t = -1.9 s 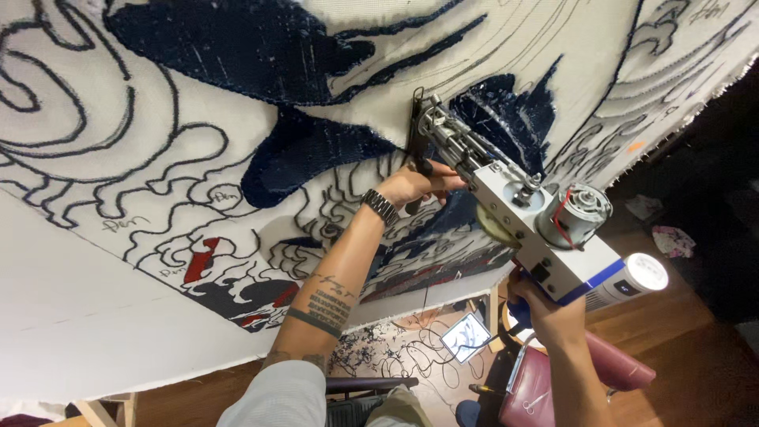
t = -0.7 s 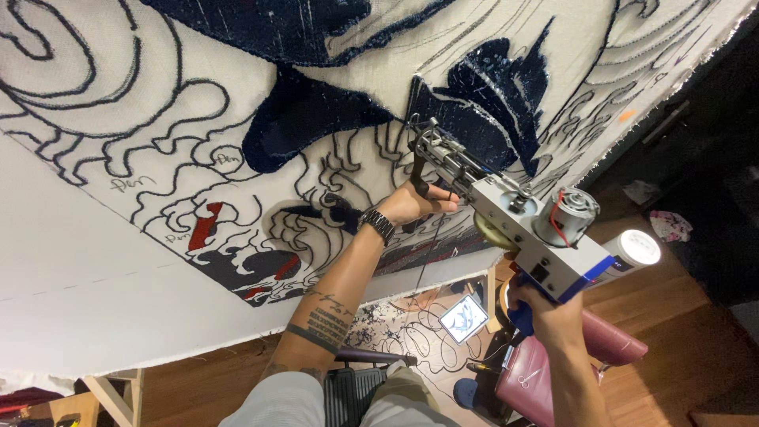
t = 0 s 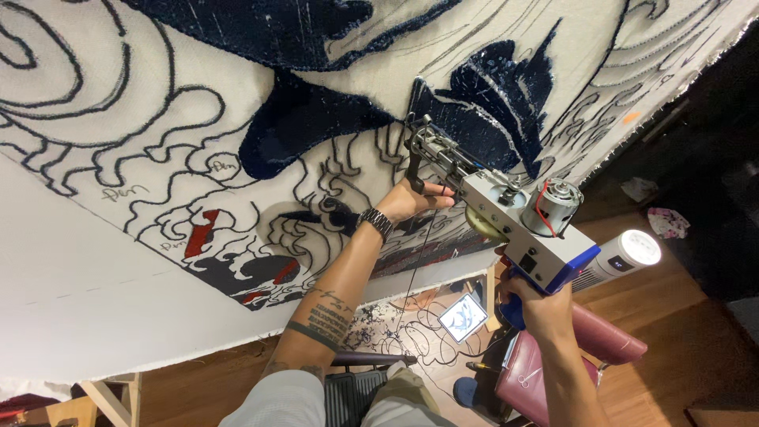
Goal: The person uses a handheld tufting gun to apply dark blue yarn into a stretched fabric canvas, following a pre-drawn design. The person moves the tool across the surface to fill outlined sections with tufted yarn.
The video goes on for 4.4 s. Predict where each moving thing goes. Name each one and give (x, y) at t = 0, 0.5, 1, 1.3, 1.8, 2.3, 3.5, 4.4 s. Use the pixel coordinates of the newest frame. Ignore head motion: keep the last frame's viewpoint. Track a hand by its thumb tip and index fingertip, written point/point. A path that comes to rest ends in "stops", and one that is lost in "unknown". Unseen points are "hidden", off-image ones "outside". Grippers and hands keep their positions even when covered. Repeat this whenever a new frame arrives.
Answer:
tufting gun: (510, 213) (489, 213) (484, 194) (486, 189) (490, 182) (498, 169) (571, 211) (528, 223)
left hand: (449, 205)/(449, 195) (448, 193)/(441, 183) (435, 175)/(428, 166) (434, 166)/(427, 161) (444, 156)/(433, 149) (438, 151)/(434, 143) (487, 175)/(486, 171) (459, 206)/(460, 206)
right hand: (503, 284)/(509, 273) (484, 281)/(499, 273) (470, 259)/(472, 269) (477, 253)/(481, 240) (471, 247)/(473, 252) (479, 235)/(480, 241) (578, 286)/(571, 265) (523, 298)/(532, 285)

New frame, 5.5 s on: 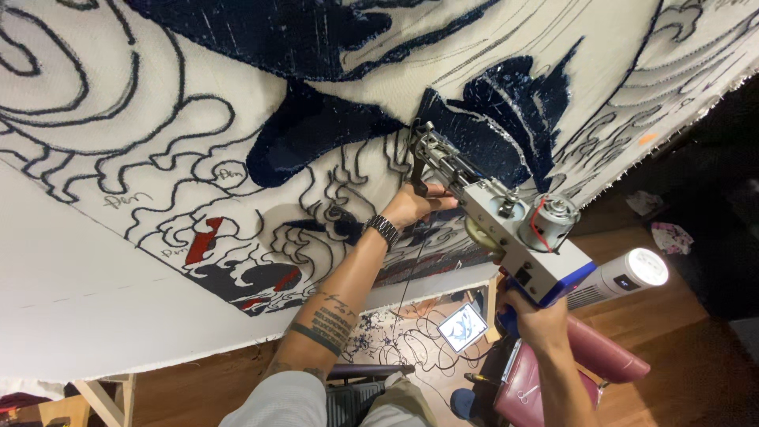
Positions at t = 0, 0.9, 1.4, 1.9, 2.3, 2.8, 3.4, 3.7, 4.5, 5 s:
tufting gun: (505, 221) (498, 206) (506, 198) (523, 185) (529, 189) (567, 230) (575, 253) (557, 255) (528, 236) (510, 225)
left hand: (455, 202)/(452, 197) (452, 180)/(452, 171) (454, 168)/(444, 163) (461, 162)/(455, 149) (464, 164)/(457, 154) (491, 194)/(491, 191) (488, 228)/(488, 219) (475, 237)/(476, 229) (463, 226)/(462, 223) (456, 209)/(453, 203)
right hand: (504, 294)/(505, 276) (491, 274)/(494, 264) (498, 267)/(498, 246) (506, 257)/(508, 262) (515, 258)/(516, 269) (553, 313)/(558, 280) (568, 348)/(567, 317) (551, 341)/(555, 318) (527, 319)/(529, 295) (500, 300)/(507, 279)

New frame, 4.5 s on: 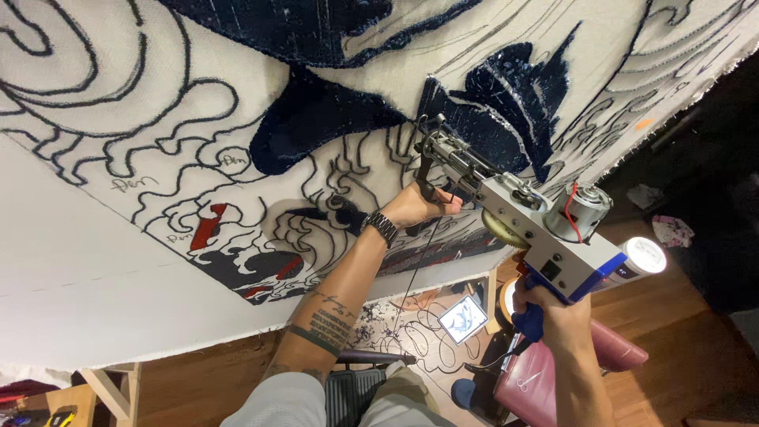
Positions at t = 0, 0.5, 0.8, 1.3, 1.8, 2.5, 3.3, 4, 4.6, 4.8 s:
tufting gun: (524, 216) (508, 207) (494, 197) (497, 190) (506, 181) (516, 165) (560, 201) (566, 240) (527, 225) (525, 223)
left hand: (461, 209)/(460, 206) (454, 193)/(451, 188) (447, 174)/(430, 172) (452, 166)/(444, 163) (452, 157)/(447, 151) (460, 143)/(456, 133) (486, 169)/(481, 163) (483, 217)/(484, 212) (461, 213)/(461, 207) (460, 209)/(459, 205)
right hand: (522, 295)/(524, 272) (497, 278)/(503, 259) (484, 262)/(491, 245) (483, 254)/(489, 242) (491, 251)/(496, 241) (495, 234)/(497, 225) (543, 277)/(547, 270) (555, 326)/(553, 300) (526, 305)/(526, 276) (522, 297)/(523, 270)

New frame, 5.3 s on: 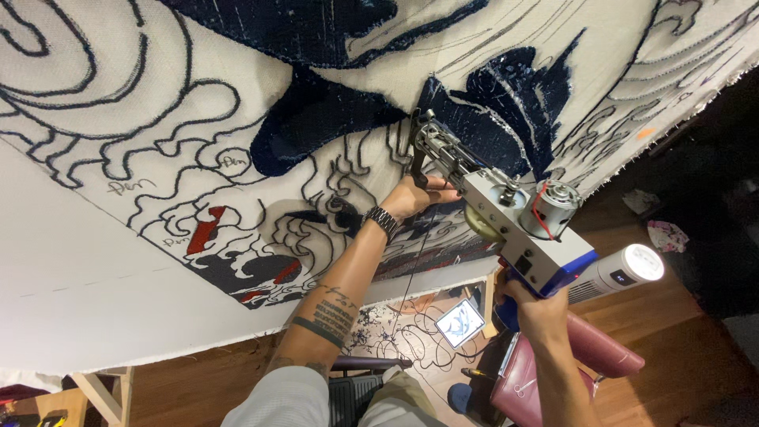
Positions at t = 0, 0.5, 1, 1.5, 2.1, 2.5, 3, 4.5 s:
tufting gun: (508, 211) (491, 201) (500, 192) (511, 181) (522, 166) (537, 169) (550, 193) (529, 218)
left hand: (456, 197)/(453, 191) (448, 178)/(440, 171) (449, 168)/(441, 162) (457, 158)/(449, 152) (451, 149)/(462, 135) (465, 149)/(470, 141) (473, 157)/(470, 152) (463, 207)/(458, 201)
right hand: (502, 285)/(507, 273) (479, 267)/(480, 267) (486, 258)/(487, 249) (494, 255)/(495, 249) (506, 243)/(507, 226) (520, 248)/(521, 234) (536, 278)/(539, 258) (522, 298)/(525, 284)

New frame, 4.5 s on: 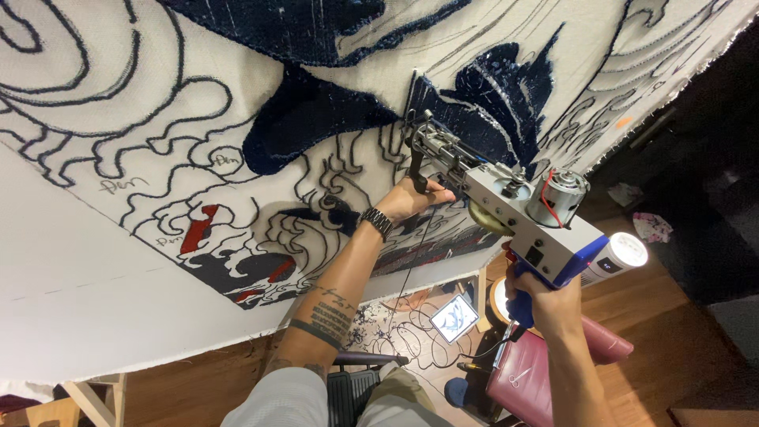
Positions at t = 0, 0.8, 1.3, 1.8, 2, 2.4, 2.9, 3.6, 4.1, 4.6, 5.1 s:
tufting gun: (515, 204) (476, 189) (483, 182) (490, 172) (490, 168) (498, 166) (506, 153) (549, 183) (571, 217) (562, 229) (538, 219)
left hand: (452, 196)/(447, 191) (427, 165)/(426, 160) (441, 160)/(430, 157) (440, 148)/(433, 147) (440, 147)/(432, 145) (440, 148)/(439, 140) (440, 138)/(445, 128) (472, 162)/(471, 161) (486, 187)/(484, 183) (484, 200)/(468, 208) (465, 202)/(465, 202)
right hand: (509, 279)/(512, 265) (469, 255)/(470, 248) (472, 243)/(472, 229) (477, 241)/(478, 226) (477, 238)/(478, 221) (483, 236)/(482, 216) (488, 224)/(489, 204) (542, 274)/(539, 258) (567, 308)/(554, 277) (557, 320)/(548, 289) (535, 296)/(537, 273)

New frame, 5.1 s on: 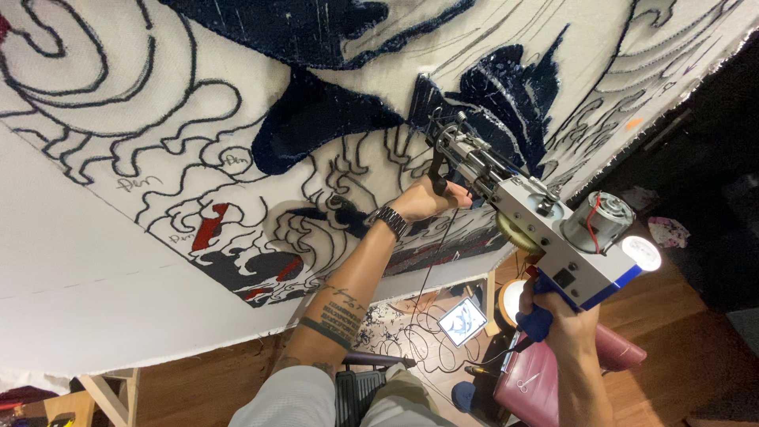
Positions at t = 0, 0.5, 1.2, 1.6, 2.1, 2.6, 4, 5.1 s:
tufting gun: (541, 219) (537, 201) (509, 177) (497, 177) (515, 176) (520, 165) (576, 210) (499, 201)
left hand: (469, 203)/(469, 202) (471, 190)/(471, 190) (456, 161)/(453, 158) (456, 154)/(452, 151) (462, 152)/(459, 149) (467, 146)/(461, 142) (495, 189)/(494, 184) (449, 184)/(445, 176)
right hand: (537, 296)/(539, 273) (533, 280)/(534, 252) (501, 250)/(504, 247) (493, 242)/(497, 239) (498, 240)/(502, 234) (502, 231)/(502, 217) (569, 295)/(564, 268) (490, 270)/(493, 269)

